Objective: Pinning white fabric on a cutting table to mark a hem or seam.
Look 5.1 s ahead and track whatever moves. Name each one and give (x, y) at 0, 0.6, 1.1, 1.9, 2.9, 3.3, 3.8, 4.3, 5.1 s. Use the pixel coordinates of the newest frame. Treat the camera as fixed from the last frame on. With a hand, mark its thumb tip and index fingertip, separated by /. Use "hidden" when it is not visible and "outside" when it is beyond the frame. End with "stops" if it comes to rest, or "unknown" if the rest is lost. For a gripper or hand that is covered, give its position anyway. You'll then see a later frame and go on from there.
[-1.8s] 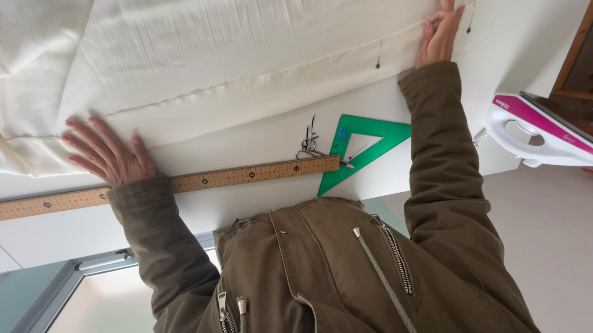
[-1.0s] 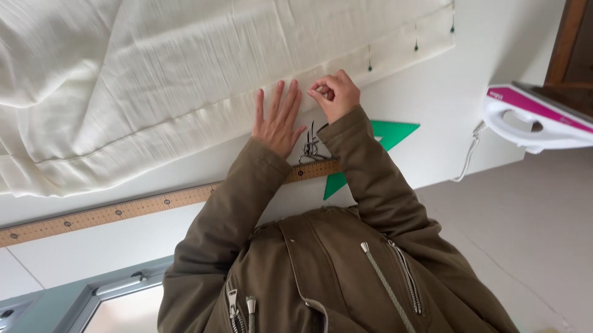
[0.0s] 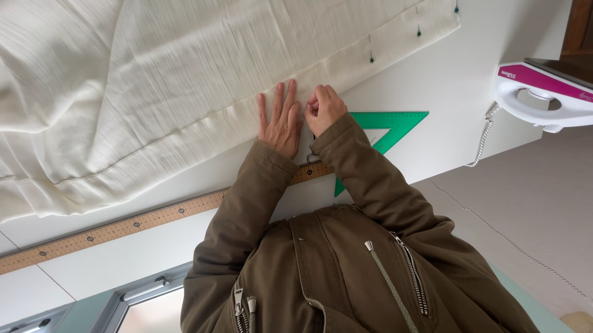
white fabric: (176, 83) (176, 83) (176, 83) (205, 93) (85, 106) stops
pale-headed sewing pin: (309, 105) (303, 99) (304, 97) stops
red-headed sewing pin: (362, 153) (362, 153) (362, 153) (362, 153) (342, 155) (260, 211) (238, 168) (216, 153) (210, 138)
left hand: (297, 119)/(297, 105) (295, 115)/(297, 103) (290, 120)/(295, 98) (248, 147)/(211, 123) (242, 215)/(221, 199) (261, 226)/(261, 217) (197, 185)/(198, 180) (203, 155)/(196, 138) (190, 155)/(195, 140)
right hand: (309, 106)/(314, 102) (304, 98)/(311, 97) (307, 91)/(319, 88) unknown

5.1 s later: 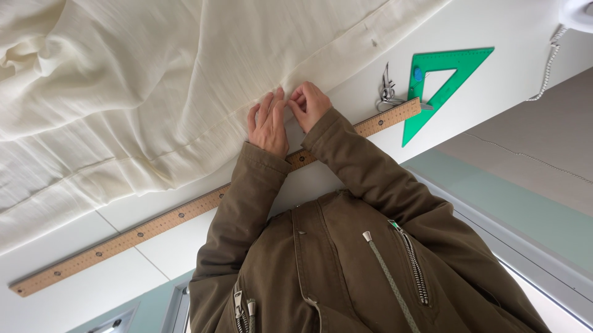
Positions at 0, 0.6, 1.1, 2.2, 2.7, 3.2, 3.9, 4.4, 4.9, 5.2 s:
white fabric: (162, 88) (204, 78) (251, 59) (187, 109) (187, 109) (187, 109) (190, 104) (185, 108) stops
red-headed sewing pin: (290, 100) (368, 47) stops
grey-headed sewing pin: hidden hidden hidden (435, 90) (329, 193) (374, 96) outside (293, 102) (284, 118) (287, 118)
left hand: (277, 117)/(282, 100) (249, 152)/(222, 128) (320, 116)/(291, 86) (159, 203)/(117, 210) (138, 220)/(100, 233) (103, 245)/(59, 248) (75, 221)/(33, 233) (217, 145)/(199, 125) (211, 146)/(198, 138) (202, 148)/(192, 147)
right hand: (289, 102)/(298, 99) outside unknown

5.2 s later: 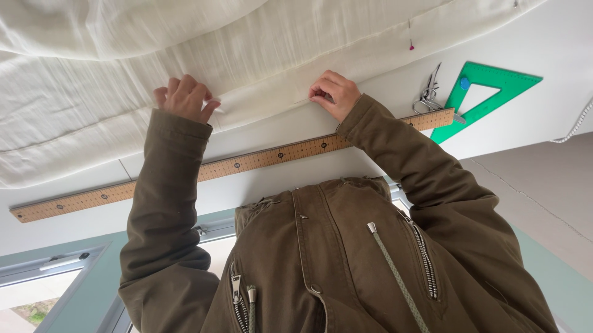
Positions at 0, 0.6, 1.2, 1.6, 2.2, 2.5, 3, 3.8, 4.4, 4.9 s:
grey-headed sewing pin: (310, 98) (473, 16) (360, 91) (355, 91) (433, 38) (441, 31) (354, 81) (322, 81) (408, 43) (410, 42)
left hand: (217, 105)/(207, 101) (286, 145)/(275, 109) (287, 94)/(279, 67) (289, 100)/(279, 84) (267, 109)/(241, 73) (223, 123)/(187, 103) (294, 108)/(288, 75) (286, 85)/(279, 81) (289, 94)/(281, 79) (281, 86)/(276, 71)
right hand: (313, 97)/(316, 93) (477, 10)/(478, 9) (362, 90)/(363, 86) (358, 89)/(362, 88) (442, 39)/(443, 40) (449, 34)/(449, 33) (352, 69)/(355, 70) (329, 84)/(335, 82) (413, 43)/(413, 46) (415, 44)/(413, 45)

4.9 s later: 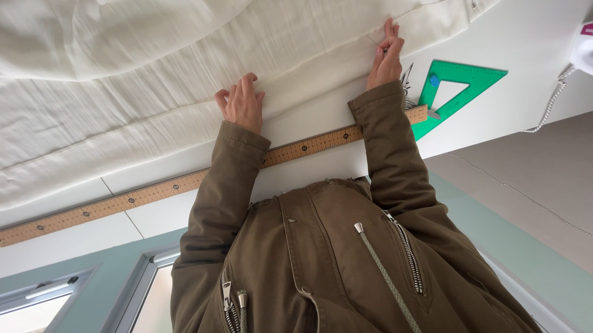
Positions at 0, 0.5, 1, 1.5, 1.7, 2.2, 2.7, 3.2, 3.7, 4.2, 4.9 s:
white fabric: (185, 69) (154, 59) stops
grey-headed sewing pin: (379, 45) (292, 97) (289, 112) (287, 97) (287, 100) (285, 107) stops
left hand: (261, 94)/(254, 80) (276, 119)/(276, 94) (281, 118)/(275, 92) (281, 117)/(275, 91) (277, 114)/(273, 92) (269, 121)/(263, 95) (274, 153)/(267, 127) (424, 110)/(447, 68) outside outside outside
right hand: (385, 47)/(383, 48) (296, 93)/(300, 92) (293, 104)/(298, 101) (288, 100)/(291, 97) (287, 100)/(291, 98) (287, 97)/(299, 81) (310, 101)/(338, 57) (459, 139)/(488, 121) (497, 124)/(518, 106) (507, 120)/(530, 99) (506, 122)/(528, 103)

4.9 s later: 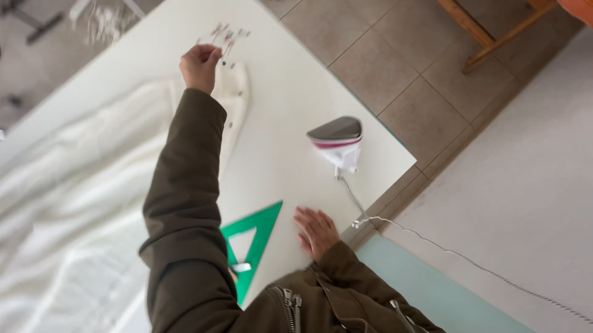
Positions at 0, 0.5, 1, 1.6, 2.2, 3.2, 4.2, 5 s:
white fabric: (93, 213) (93, 213) (93, 213) (93, 213) (121, 265) (127, 290) (87, 327) outside
small bunch of colored pins: (215, 51) (142, 322) (157, 326) (150, 330) stops
purple-headed sewing pin: hidden hidden hidden (172, 318) (124, 296) (155, 209) (132, 297) outside
left hand: (216, 53)/(212, 53) (148, 313)/(144, 313) (157, 328)/(153, 320) (150, 331)/(146, 324) outside outside outside outside
right hand: (300, 236)/(295, 218) (281, 250)/(275, 240) outside/(165, 332) (172, 318)/(170, 317) (123, 293)/(120, 295) (154, 212)/(151, 207) (134, 295)/(127, 294) outside

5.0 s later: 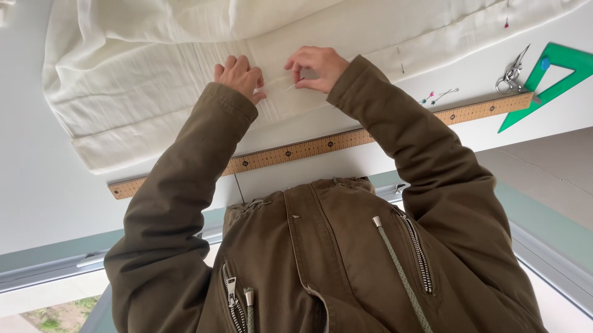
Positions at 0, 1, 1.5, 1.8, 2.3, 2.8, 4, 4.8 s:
white fabric: (250, 56) (245, 62) (234, 67) (248, 73) (271, 55) (275, 51) (220, 104) (214, 108)
purple-headed sewing pin: (294, 85) (301, 100) (423, 68) (430, 73) (428, 70) (257, 137) (80, 171) (80, 169)
left hand: (262, 96)/(255, 80) (257, 126)/(251, 102) (144, 149)/(101, 135) (136, 144)/(90, 143) (118, 164)/(76, 158) (99, 147)/(81, 147) (68, 148)/(73, 144) (70, 151)/(74, 147)
right hand: (299, 83)/(301, 75) (305, 108)/(304, 103) (427, 69)/(432, 62) (427, 70)/(430, 72) (426, 70)/(430, 56) (259, 134)/(263, 133) (82, 169)/(90, 171) (81, 169)/(91, 170)

